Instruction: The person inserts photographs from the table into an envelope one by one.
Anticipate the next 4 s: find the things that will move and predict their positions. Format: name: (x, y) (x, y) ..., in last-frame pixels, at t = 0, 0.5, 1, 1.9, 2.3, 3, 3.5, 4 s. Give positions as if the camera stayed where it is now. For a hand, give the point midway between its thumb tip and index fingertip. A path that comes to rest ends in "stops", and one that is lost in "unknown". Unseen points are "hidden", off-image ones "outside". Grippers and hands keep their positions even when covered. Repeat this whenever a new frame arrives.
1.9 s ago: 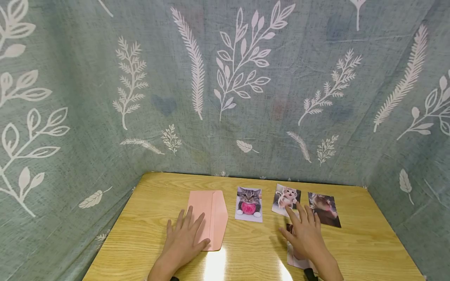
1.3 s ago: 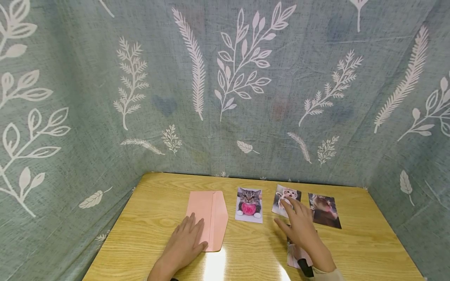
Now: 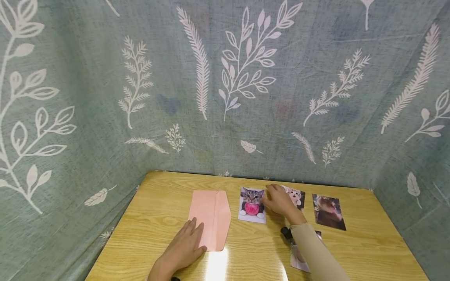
photo of tabby cat with pink heart: (252, 205) (252, 205) (252, 205) (254, 203) (255, 203) (249, 204) (239, 206) (234, 207)
right hand: (258, 192) (256, 196) (257, 194) (262, 189) (264, 187) (259, 187) (248, 189) (243, 191)

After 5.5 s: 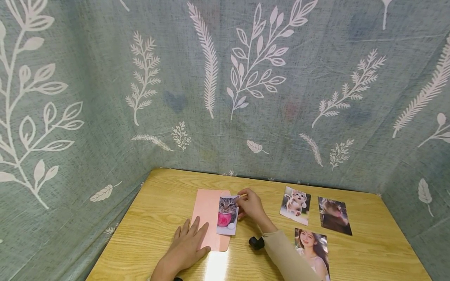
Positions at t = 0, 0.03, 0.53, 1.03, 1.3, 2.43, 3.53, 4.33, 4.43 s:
photo of tabby cat with pink heart: (227, 215) (227, 215) (224, 216) (223, 218) (224, 218) (224, 219) (220, 218) stops
right hand: (232, 199) (232, 198) (226, 198) (223, 199) (224, 199) (228, 208) (220, 208) (216, 207) (216, 207)

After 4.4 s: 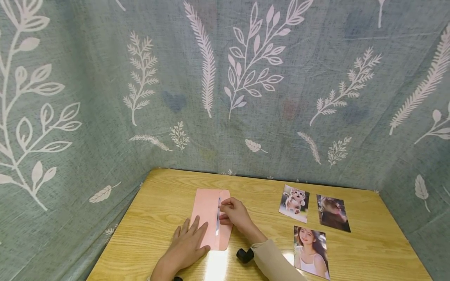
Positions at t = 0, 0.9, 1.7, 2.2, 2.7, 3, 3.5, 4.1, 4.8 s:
right hand: (215, 206) (232, 207) (275, 211) (299, 220) (311, 230) (315, 236) (316, 241) (320, 236) (317, 230)

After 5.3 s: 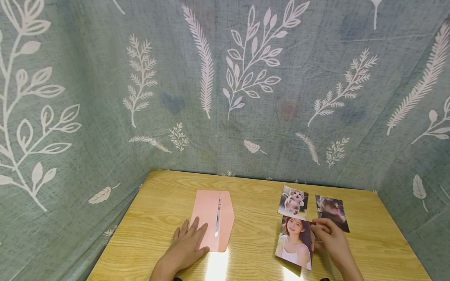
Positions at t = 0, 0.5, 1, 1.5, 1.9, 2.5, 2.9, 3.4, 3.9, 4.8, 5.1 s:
photo of woman in white top: (295, 242) (277, 225) (255, 214) (242, 209) (237, 210) (230, 214) (228, 216) stops
right hand: (308, 224) (290, 209) (268, 198) (254, 195) (247, 195) (240, 197) (235, 199) (230, 199) (229, 201) (233, 211) (232, 210)

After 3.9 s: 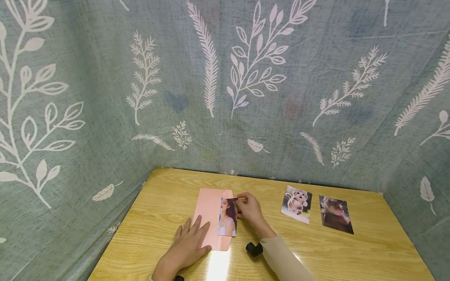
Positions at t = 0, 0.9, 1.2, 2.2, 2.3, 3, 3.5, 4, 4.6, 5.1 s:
right hand: (232, 200) (236, 210) (235, 209) (229, 210) (228, 211) (224, 211) (220, 211) (220, 210) (239, 202) (259, 195)

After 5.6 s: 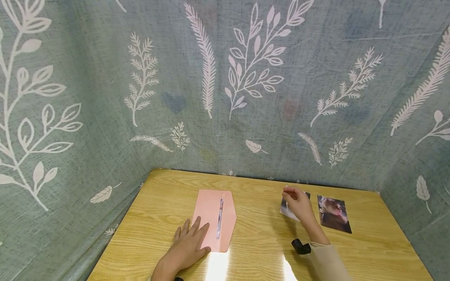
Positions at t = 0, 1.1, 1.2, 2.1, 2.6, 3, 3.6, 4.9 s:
photo of white kitten: (291, 208) (291, 208) (291, 208) (294, 204) (294, 204) (295, 202) (291, 202) (270, 205)
right hand: (278, 192) (303, 192) (304, 193) (302, 198) (308, 197) (310, 193) (306, 191) (282, 190)

